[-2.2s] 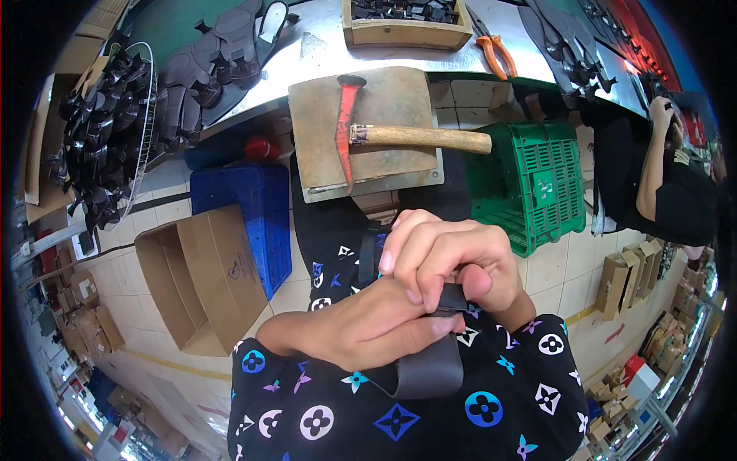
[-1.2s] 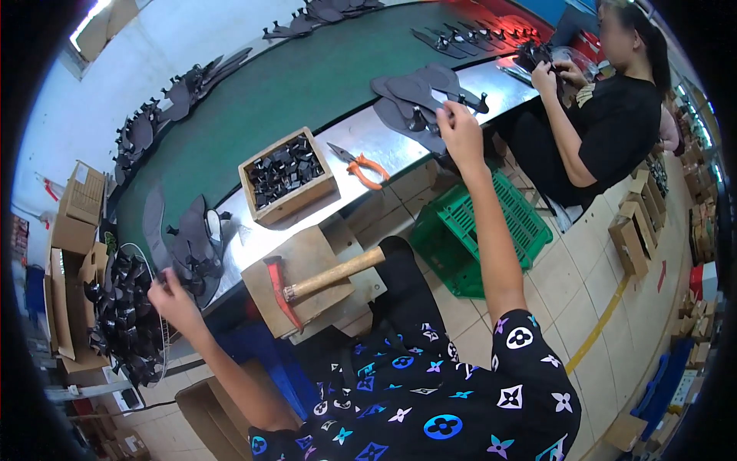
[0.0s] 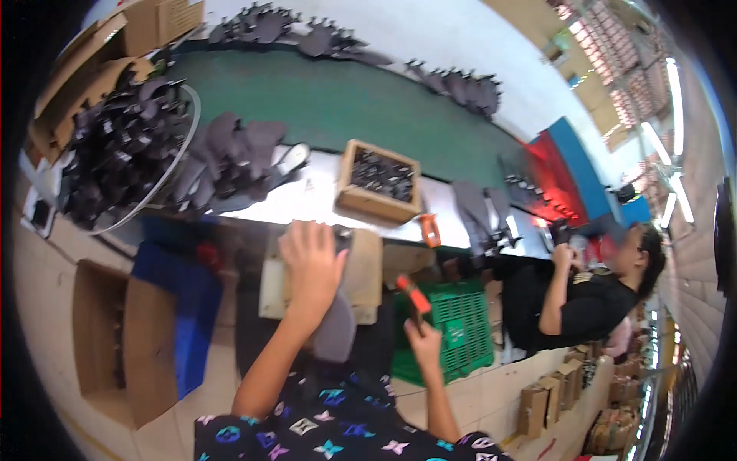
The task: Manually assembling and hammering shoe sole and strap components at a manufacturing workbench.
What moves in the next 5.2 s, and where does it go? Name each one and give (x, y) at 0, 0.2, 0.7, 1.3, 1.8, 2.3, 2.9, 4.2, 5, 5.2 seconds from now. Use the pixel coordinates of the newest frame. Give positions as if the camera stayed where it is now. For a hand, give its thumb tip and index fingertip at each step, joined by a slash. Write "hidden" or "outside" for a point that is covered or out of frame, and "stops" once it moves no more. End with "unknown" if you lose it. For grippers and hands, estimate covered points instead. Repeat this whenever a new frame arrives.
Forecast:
red-headed hammer with wooden handle: (417, 313) (417, 358) (419, 328) (474, 287) (418, 251) (371, 232) (356, 248) (413, 259) (359, 281) (359, 281)
dark heeled shoe sole: (334, 311) (349, 302) (386, 315) (386, 315) (343, 298) (337, 301) (337, 312) (335, 305) (367, 404) (375, 403)
small black heel tip: hidden hidden hidden (431, 251) (381, 248) (339, 236) (336, 243) (337, 241) (380, 353) (386, 351)
left hand: (342, 252)/(328, 219) (355, 242)/(344, 209) (372, 172)/(377, 170) (427, 251)/(427, 254) (348, 237)/(337, 224) (339, 248)/(338, 231) (337, 253)/(337, 237) (337, 258)/(335, 239) (381, 369)/(392, 375) (387, 373)/(395, 374)
right hand: (406, 324)/(412, 335) (404, 360)/(406, 369) (406, 325)/(407, 323) (452, 281)/(442, 264) (383, 259)/(383, 250) (351, 240)/(351, 229) (351, 251)/(353, 244) (395, 270)/(400, 250) (405, 350)/(358, 345) (392, 359)/(362, 345)

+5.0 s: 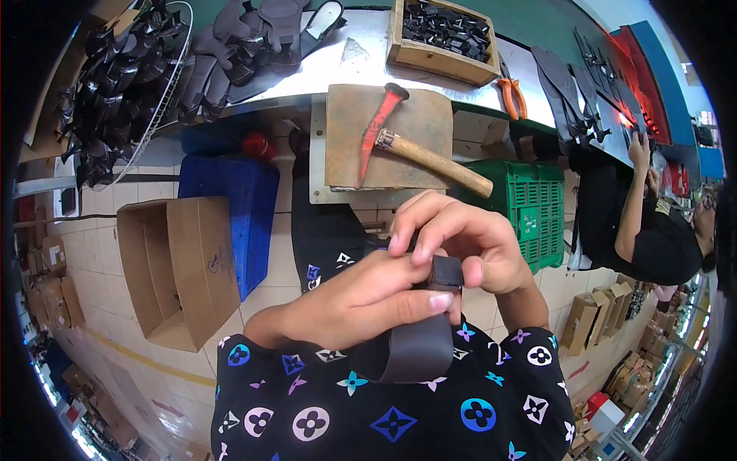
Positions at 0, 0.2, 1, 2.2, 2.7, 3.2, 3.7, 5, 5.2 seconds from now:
red-headed hammer with wooden handle: (412, 151) (412, 151) (412, 151) (504, 158) (467, 126) (407, 152) (402, 166) stops
dark heeled shoe sole: (419, 346) (425, 341) (487, 334) (400, 176) (406, 166) (414, 306) (415, 377) (566, 87) (566, 87)
dark heeled shoe sole: hidden hidden hidden hidden hidden hidden hidden (570, 78) (403, 155)
small black heel tip: (447, 272) (456, 267) (559, 278) (383, 102) (381, 94) (437, 251) (490, 320) hidden hidden
left hand: (446, 298)/(459, 298) (452, 301)/(463, 293) (557, 294)/(545, 314) (380, 114)/(378, 99) (385, 128)/(378, 98) (431, 292)/(442, 280) (469, 343)/(475, 336) (427, 92)/(446, 28) (349, 75)/(346, 64)
right hand: (485, 281)/(417, 256) (463, 287)/(422, 258) (573, 291)/(543, 260) (484, 187)/(476, 179) (453, 177)/(459, 167) (431, 176)/(434, 153) (487, 331)/(473, 304) (517, 128)/(530, 93) (406, 175)/(444, 130)

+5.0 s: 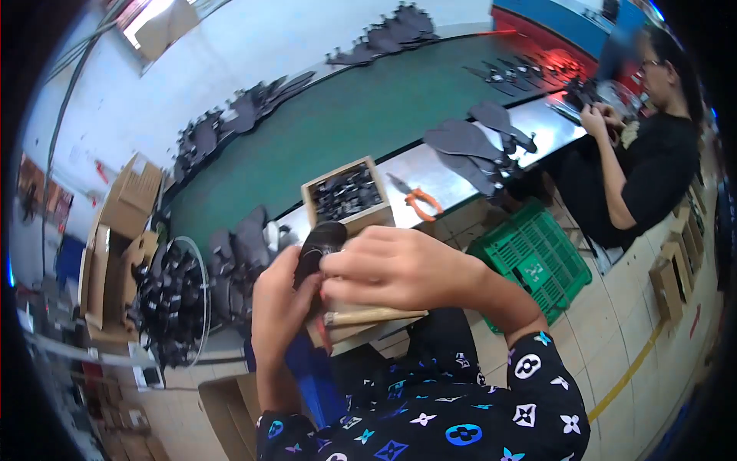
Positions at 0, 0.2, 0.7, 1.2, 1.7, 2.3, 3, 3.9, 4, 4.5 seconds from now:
red-headed hammer with wooden handle: (359, 317) (359, 317) (493, 320) (462, 292) (383, 256) (370, 264) (347, 265) (342, 296) (358, 298) (353, 301)
dark heeled shoe sole: (317, 254) (287, 337) (342, 322) (339, 332) (339, 332) (348, 319) (378, 326) (382, 325) (384, 325) (391, 321)
left hand: (317, 279)/(301, 237) (271, 298)/(272, 288) (332, 242)/(315, 224) (333, 191)/(333, 190) (316, 288)/(324, 279) (333, 285)/(321, 273) (344, 287)/(337, 278) (338, 292)/(336, 281) (342, 294)/(337, 275) (350, 299)/(331, 266)
right hand: (355, 277)/(332, 262) (360, 321)/(364, 280) (474, 320)/(479, 327) (444, 296)/(453, 301) (347, 286)/(347, 265) (339, 286)/(341, 278) (347, 280)/(341, 268) (353, 315)/(349, 296) (358, 325)/(358, 293) (362, 315)/(355, 298)

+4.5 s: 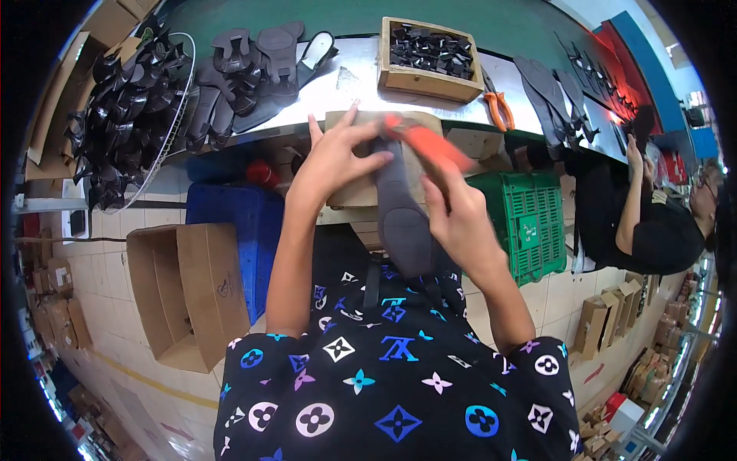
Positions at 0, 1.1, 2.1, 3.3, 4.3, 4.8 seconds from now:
red-headed hammer with wooden handle: (433, 165) (415, 181) (415, 181) (519, 238) (519, 134) (425, 104)
dark heeled shoe sole: (401, 210) (394, 219) (472, 33) (499, 89) stops
dark heeled shoe sole: hidden hidden hidden (367, 189) (379, 192) (381, 206)
small black heel tip: hidden hidden hidden hidden (452, 133) (392, 120)
left hand: (388, 163)/(381, 116) (373, 158)/(361, 155) (425, 65)/(424, 11) (408, 55)/(408, 54) (426, 125)/(403, 88) (391, 139)/(387, 123)
right hand: (432, 188)/(436, 163) (460, 196)/(448, 170) (530, 30)/(515, 34) (496, 238)/(491, 239) (459, 140)/(461, 122) (404, 122)/(403, 112)

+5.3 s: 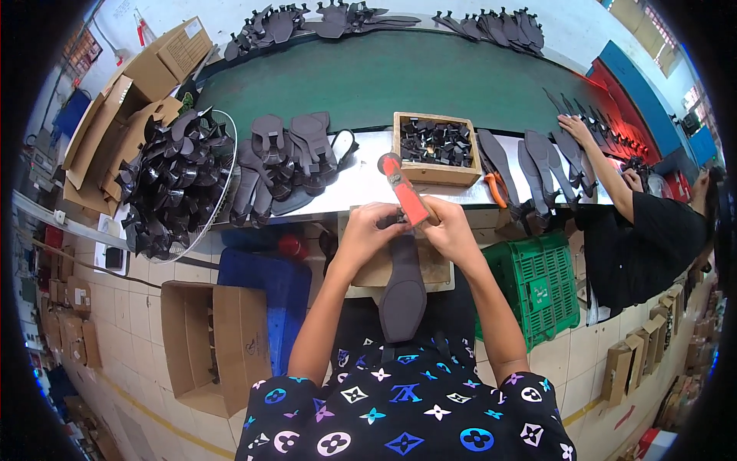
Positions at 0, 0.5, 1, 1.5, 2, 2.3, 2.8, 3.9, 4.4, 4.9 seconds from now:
red-headed hammer with wooden handle: (417, 205) (419, 211) (450, 238) (435, 244) (464, 252) (414, 247) (414, 259) stops
dark heeled shoe sole: (404, 286) (406, 286) (407, 287) (405, 286) (407, 290) (415, 363) (426, 409) (547, 155) (547, 158) (527, 153)
dark heeled shoe sole: hidden hidden hidden hidden hidden hidden hidden (289, 132) (286, 131) (531, 287)
small black heel tip: (402, 216) (404, 216) (406, 217) (404, 220) (413, 263) (419, 300) (444, 337) hidden hidden hidden
left hand: (403, 228)/(401, 212) (406, 225)/(403, 208) (407, 228)/(408, 212) (404, 238)/(380, 181) (399, 245)/(402, 226) (415, 318)/(417, 312) (435, 361)/(446, 367) (284, 142)/(264, 144) (253, 146)/(253, 135) (387, 254)/(338, 177)
right hand: (412, 221)/(411, 207) (413, 224)/(414, 211) (446, 263)/(449, 241) (442, 275)/(446, 250) (456, 270)/(460, 238) (430, 262)/(425, 236) (443, 352)/(433, 331) (562, 241)/(556, 236) (575, 171)/(571, 173) (407, 264)/(419, 210)

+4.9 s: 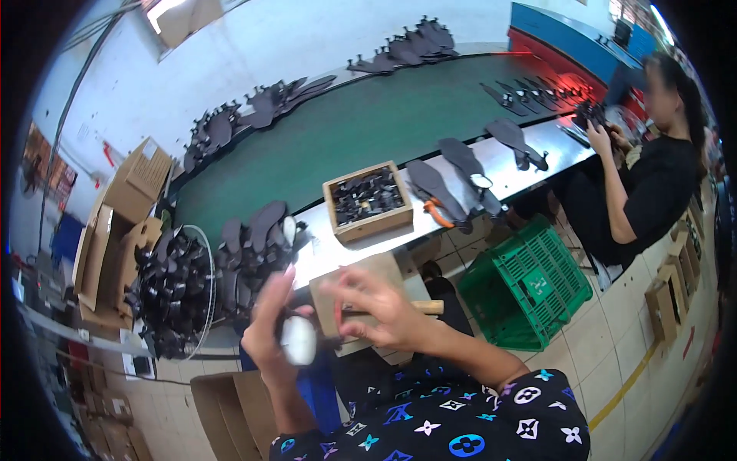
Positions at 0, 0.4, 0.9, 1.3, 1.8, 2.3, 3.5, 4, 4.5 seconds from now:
red-headed hammer with wooden handle: (371, 308) (450, 317) (488, 310) (489, 296) (437, 262) (381, 240) (354, 258) (399, 271) (406, 284)
dark heeled shoe sole: (298, 340) (340, 324) (359, 324) (359, 324) (359, 324) (348, 324) (362, 334) stops
small black heel tip: hidden hidden hidden (360, 201) (382, 277) (356, 266) (349, 276) stops
left hand: (316, 320)/(262, 273) (354, 296)/(315, 278) (366, 197)/(365, 194) (356, 202)/(356, 201) (369, 282)/(372, 272) (348, 273)/(330, 252) (352, 286)/(348, 274) (353, 290)/(334, 262) (356, 294)/(343, 266)
right hand: (346, 320)/(339, 273) (454, 331)/(463, 328) (471, 318)/(466, 325) (465, 300)/(456, 283) (393, 283)/(385, 262) (364, 274)/(363, 262) (363, 282)/(359, 267) (387, 310)/(378, 282) (389, 312)/(382, 288)

